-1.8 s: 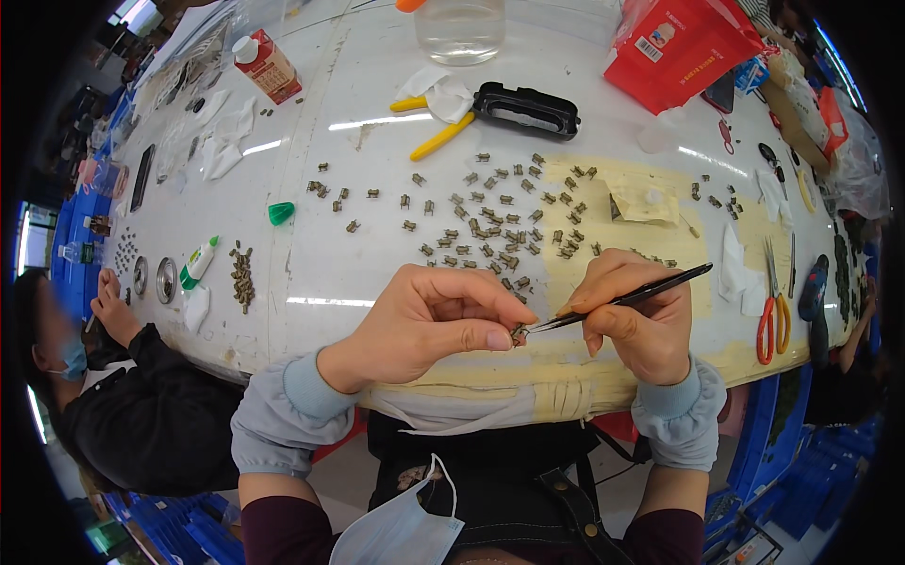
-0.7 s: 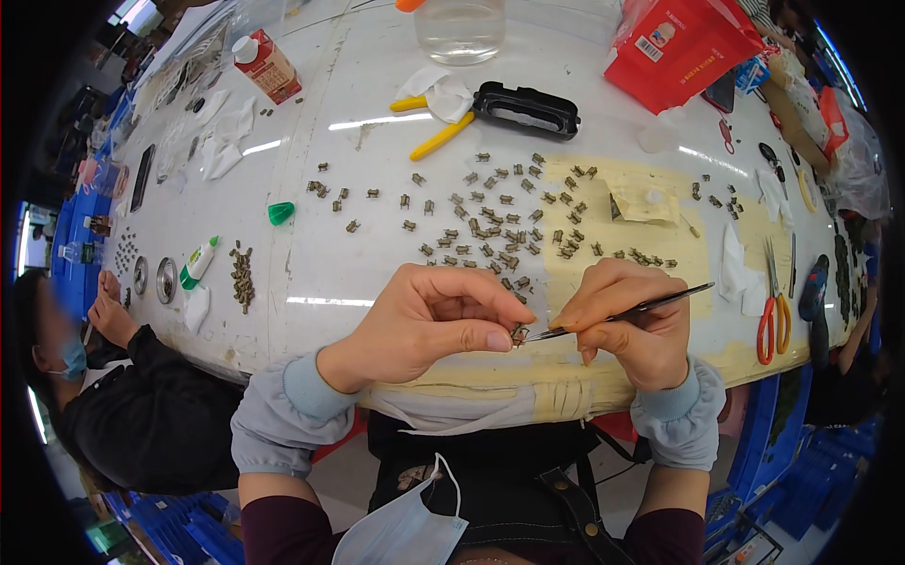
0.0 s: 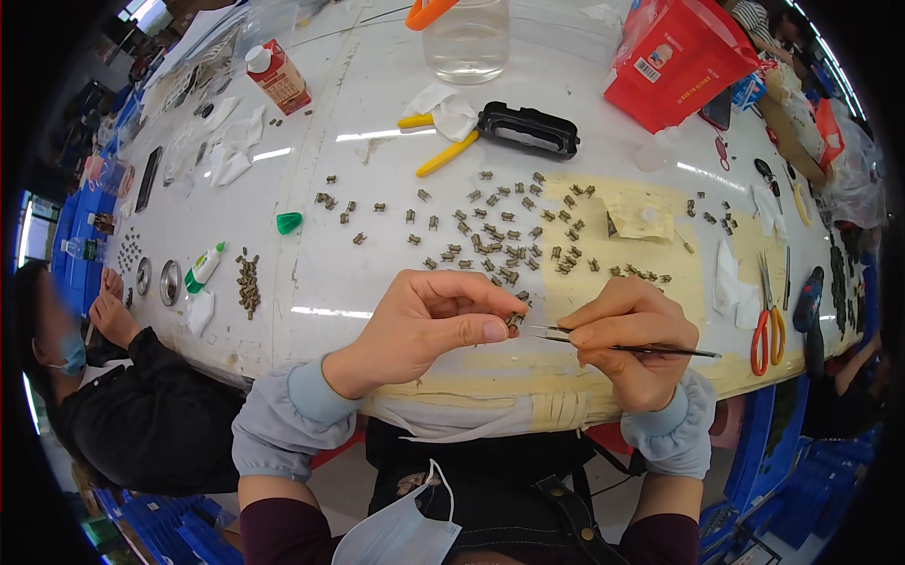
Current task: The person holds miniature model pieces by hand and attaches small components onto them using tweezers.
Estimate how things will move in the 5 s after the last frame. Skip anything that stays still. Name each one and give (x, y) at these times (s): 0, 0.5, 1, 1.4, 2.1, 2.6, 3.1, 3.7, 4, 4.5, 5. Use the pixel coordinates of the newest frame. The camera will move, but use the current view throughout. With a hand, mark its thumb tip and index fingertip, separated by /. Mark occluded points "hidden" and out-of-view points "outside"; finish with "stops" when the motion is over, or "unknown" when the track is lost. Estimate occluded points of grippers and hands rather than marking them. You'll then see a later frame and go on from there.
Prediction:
black tweezers: (622, 346) (599, 368) (586, 373) (584, 373) (595, 369) (579, 376) (611, 339) (596, 304) (595, 306) (576, 316) (543, 352)
small olive miniature model piece: (513, 323) (513, 308) (513, 310) (513, 312) (512, 310) (512, 307) (514, 309) (516, 329) (515, 331) (489, 295) (491, 288)
left hand: (499, 335)/(514, 311) (495, 309)/(517, 294) unknown
right hand: (572, 358)/(575, 336) (548, 356)/(554, 342) (542, 352)/(542, 345) (545, 354)/(544, 349) (551, 357)/(560, 346) (541, 353)/(542, 346) (561, 342)/(566, 317) (575, 316)/(558, 299) (571, 316)/(554, 300) (545, 324)/(533, 309) (516, 358)/(498, 347)

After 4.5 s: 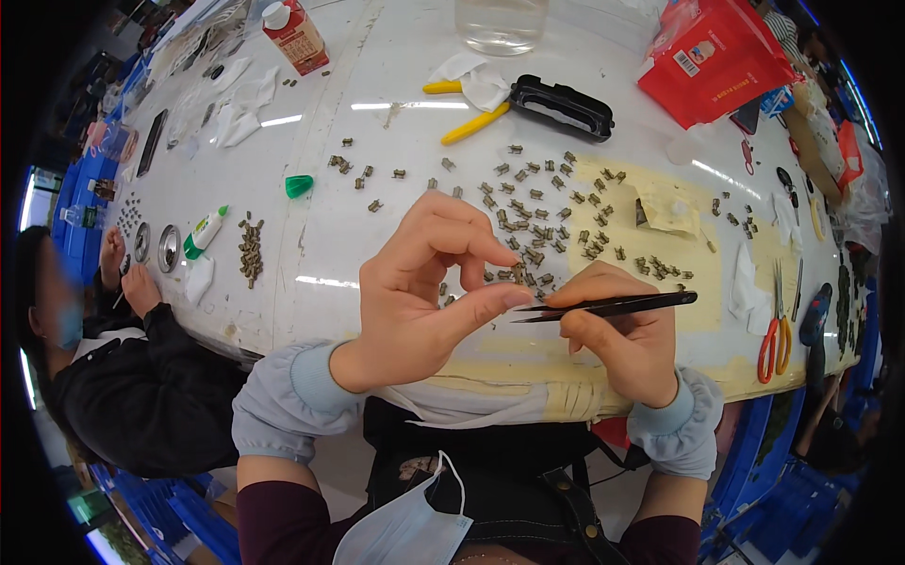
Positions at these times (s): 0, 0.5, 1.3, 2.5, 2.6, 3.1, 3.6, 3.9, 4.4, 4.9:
black tweezers: (608, 307) (566, 341) (567, 335) (613, 338) (613, 345) (609, 350) (624, 331) (624, 331) (619, 337) (618, 340)
small olive miniature model piece: (520, 277) (524, 269) (530, 279) (530, 262) (530, 261) (531, 267) (532, 273) (533, 272) (534, 275) (536, 283)
left hand: (512, 302)/(504, 260) (518, 300)/(506, 255) (521, 306)/(515, 265) (520, 278)/(518, 250) (523, 277)/(522, 251) (523, 281)/(526, 257) (525, 288)/(527, 260) (526, 287)/(529, 262) (527, 288)/(530, 263) (529, 299)/(531, 270)
right hand: (575, 312)/(563, 295) (537, 345)/(520, 332) (534, 345)/(523, 333) (577, 329)/(568, 312) (575, 330)/(567, 314) (570, 331)/(560, 317) (581, 330)/(577, 309) (580, 330)/(577, 309) (575, 332)/(569, 316) (574, 331)/(567, 313)

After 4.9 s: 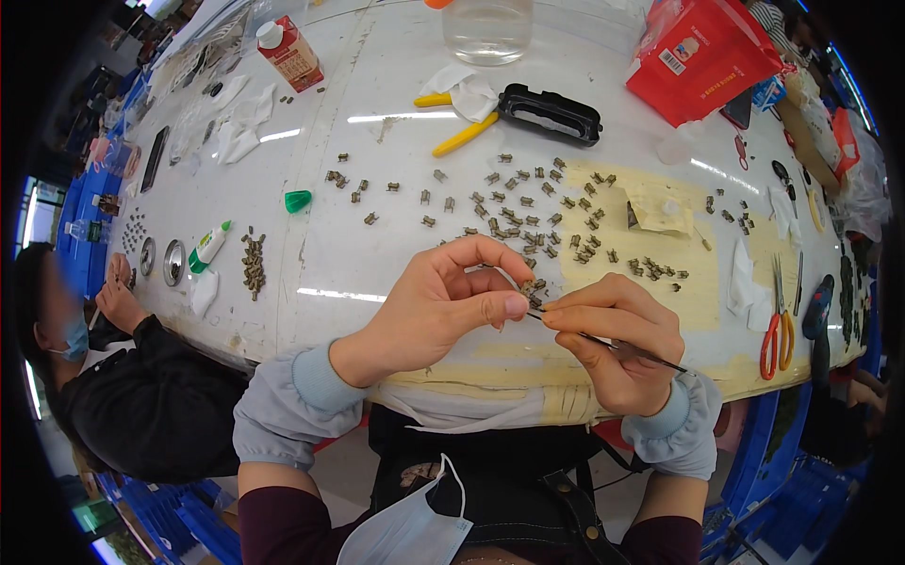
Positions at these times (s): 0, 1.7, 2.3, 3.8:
black tweezers: (608, 342) (596, 298) hidden (627, 320)
small olive miniature model piece: (526, 288) (520, 286) (521, 291) (535, 347)
left hand: (519, 304)/(521, 276) (511, 303)/(511, 274) (516, 311)/(514, 279) (521, 358)/(531, 336)

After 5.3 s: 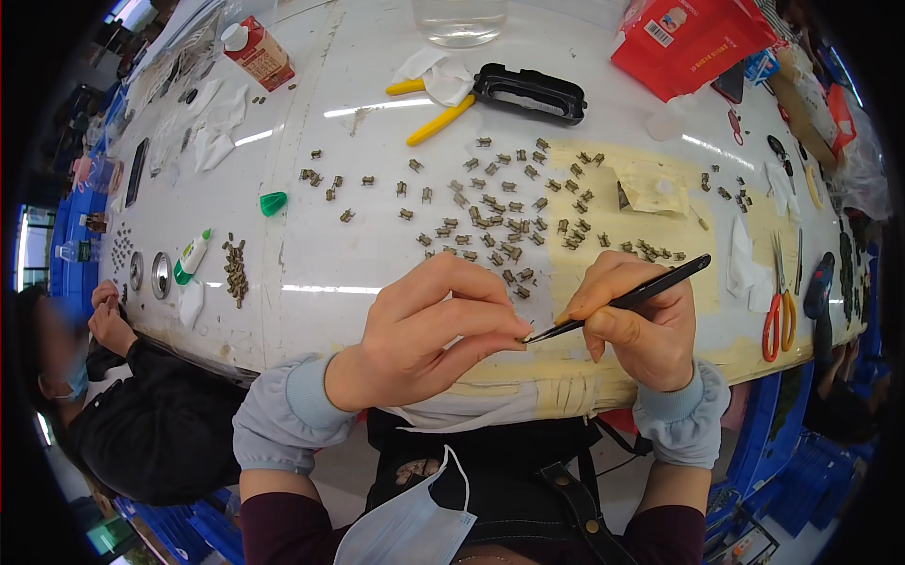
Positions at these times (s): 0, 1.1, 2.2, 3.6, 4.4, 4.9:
black tweezers: (619, 302) (558, 323) (602, 329) (579, 299) (609, 319) (630, 311)
small olive miniature model piece: (522, 339) (495, 267) (507, 281) (498, 276) (508, 293) (522, 336)
left hand: (509, 343)/(518, 326) (489, 292)/(486, 253) (500, 304)/(501, 273) (493, 297)/(489, 263) (497, 313)/(500, 280) (510, 345)/(519, 321)
right hand: (590, 321)/(576, 308) (524, 331)/(510, 321) (554, 334)/(548, 313) (548, 328)/(541, 324) (575, 348)/(562, 337) (604, 340)/(594, 322)

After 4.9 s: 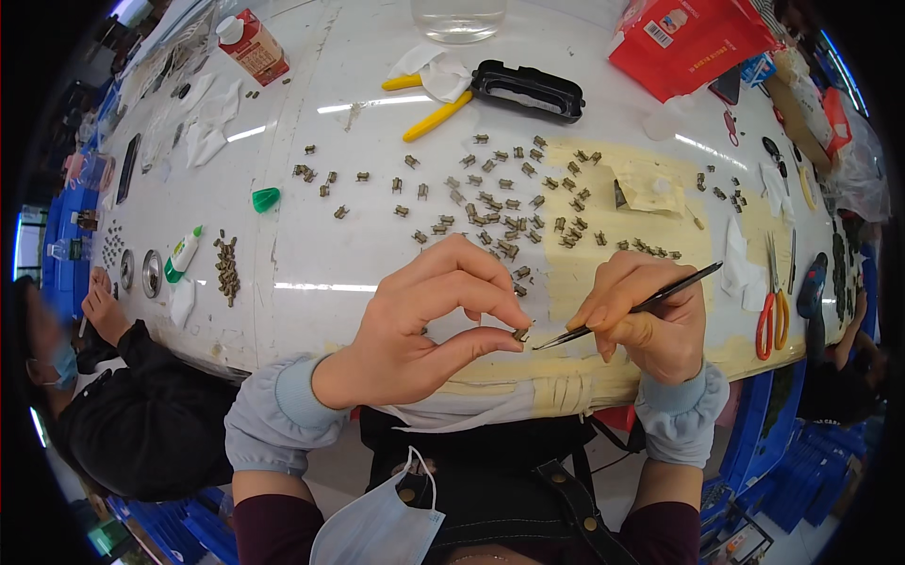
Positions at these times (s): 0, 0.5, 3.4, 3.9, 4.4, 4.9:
black tweezers: (629, 309) (625, 302) (624, 291) (625, 296) (624, 299) (618, 294)
right hand: (603, 339)/(594, 320) (601, 324)/(589, 308) (602, 307)/(584, 290) (598, 315)/(583, 299) (594, 318)/(579, 302) (594, 313)/(575, 293)

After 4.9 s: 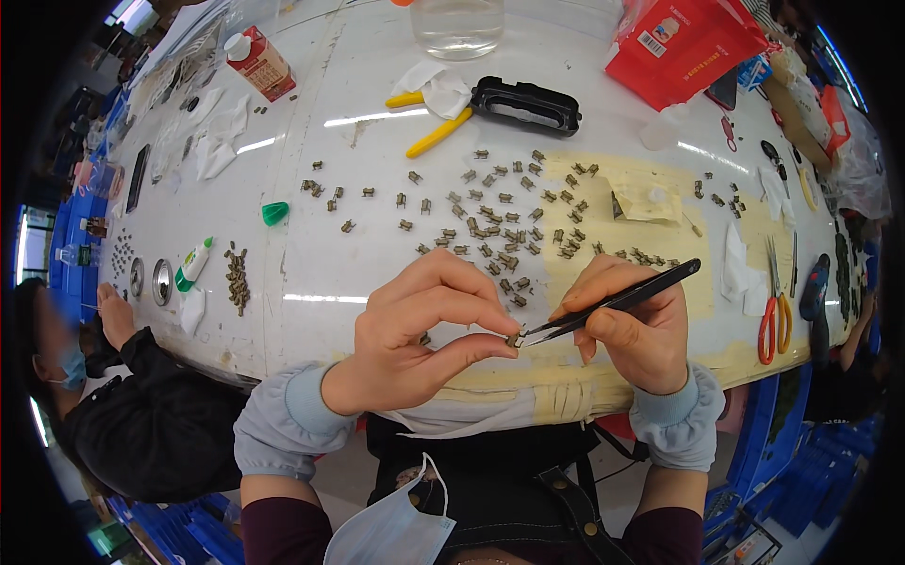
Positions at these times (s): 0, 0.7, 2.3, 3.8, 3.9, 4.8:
black tweezers: (612, 302) (609, 307) (612, 312) (575, 305) (577, 304) (621, 323)
right hand: (589, 321)/(571, 302) (576, 330)/(561, 312) (582, 330)/(568, 317) (547, 335)/(539, 329) (547, 334)/(540, 328) (588, 355)/(576, 337)

